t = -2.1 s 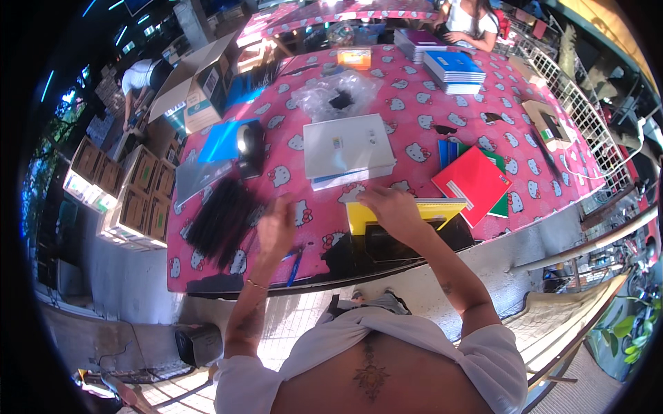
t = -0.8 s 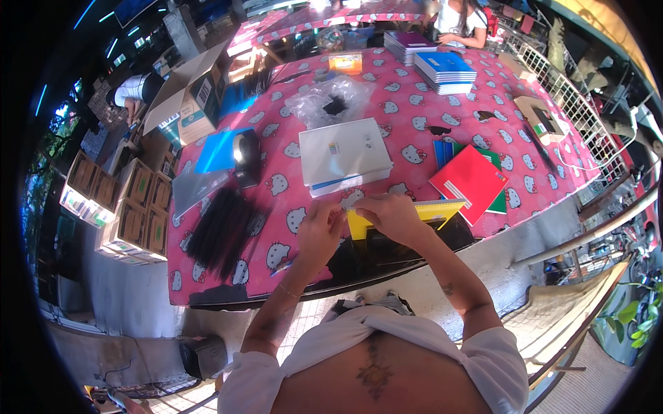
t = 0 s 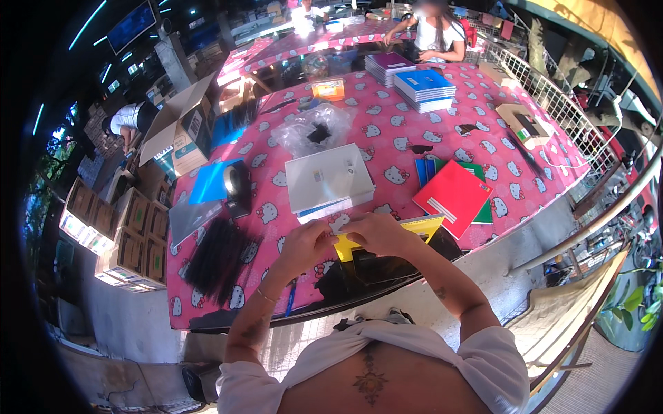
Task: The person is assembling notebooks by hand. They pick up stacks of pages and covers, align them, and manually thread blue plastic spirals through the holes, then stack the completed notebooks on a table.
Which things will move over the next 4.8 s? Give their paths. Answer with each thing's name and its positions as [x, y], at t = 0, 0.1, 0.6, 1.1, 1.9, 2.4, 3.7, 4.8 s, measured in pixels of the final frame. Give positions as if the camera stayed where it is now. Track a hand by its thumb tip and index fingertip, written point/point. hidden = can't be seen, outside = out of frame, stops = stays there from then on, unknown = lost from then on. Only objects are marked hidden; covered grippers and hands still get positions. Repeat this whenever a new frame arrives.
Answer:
yellow spiral notebook: [404, 231] [403, 228] [398, 230] [390, 232] [371, 236] [378, 232] stops
left hand: [333, 241]/[329, 230] [332, 240]/[327, 230] [335, 240]/[333, 227] [342, 242]/[325, 219] [368, 262]/[342, 236] [373, 258]/[350, 231] [394, 257]/[375, 230] [426, 255]/[418, 223]
right hand: [349, 236]/[344, 231] [350, 236]/[345, 230] [357, 237]/[351, 231] [360, 229]/[356, 224] [376, 228]/[370, 217] [384, 227]/[376, 219] [409, 233]/[400, 225] [411, 230]/[404, 221]

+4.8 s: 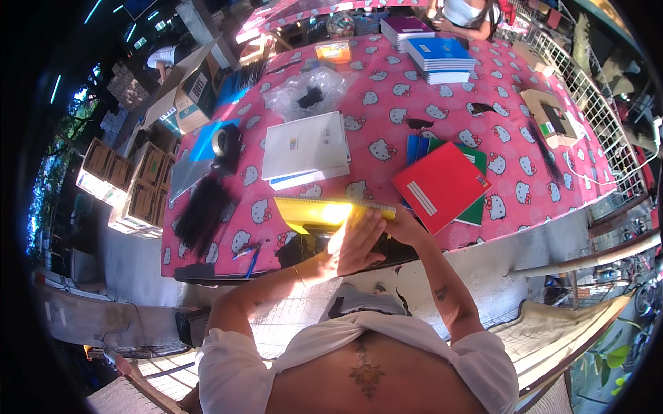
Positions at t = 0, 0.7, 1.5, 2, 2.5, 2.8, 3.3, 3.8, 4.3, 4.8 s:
yellow spiral notebook: [331, 213] [401, 218] [341, 218] [345, 215] [344, 217] [328, 216] [470, 184] [462, 170] stops
black notebook holder stand: [337, 244] [374, 241] [337, 241] [337, 241] [337, 241] [337, 241] [337, 241] [337, 241] [334, 232] [349, 228]
blue-handled pliers: [250, 257] [266, 256] [288, 254] [287, 249] [271, 242] [243, 246] stops
left hand: [383, 247]/[379, 211] [267, 247]/[249, 230] [270, 251]/[281, 245] [268, 241]/[285, 238] [270, 244]/[272, 237] [250, 248]/[247, 237] [304, 178]/[301, 163] [305, 182]/[295, 159] [308, 179]/[303, 156] [249, 268]/[236, 259]
right hand: [373, 216]/[369, 205] [386, 272]/[396, 257] [293, 220]/[291, 209] [293, 219]/[292, 211] [291, 224]/[290, 217] [337, 209]/[335, 197] [485, 197]/[493, 203] [484, 172]/[492, 165] [348, 225]/[345, 207] [310, 277]/[299, 254]

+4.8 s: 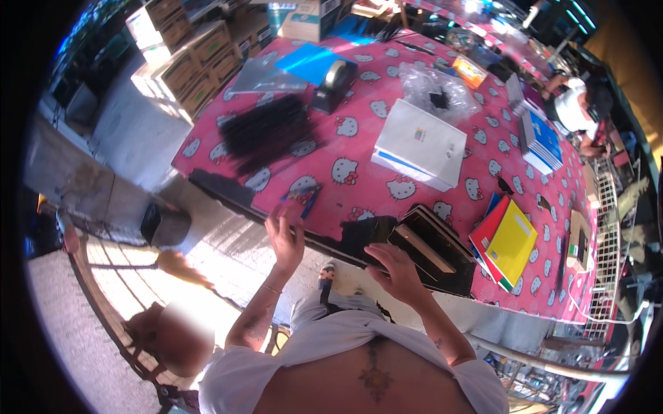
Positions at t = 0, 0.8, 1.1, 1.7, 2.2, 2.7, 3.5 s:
left hand: [297, 222]/[290, 206] [286, 281]/[274, 273] [326, 317]/[321, 313] [326, 314]/[320, 315] [327, 312]/[318, 311] [309, 282]/[300, 282] [302, 266]/[292, 267]
right hand: [371, 269]/[374, 242] [319, 250]/[318, 213] [332, 299]/[314, 279] [350, 234]/[354, 231] [361, 212]/[365, 208] [336, 145]/[344, 143] [333, 132]/[339, 130]

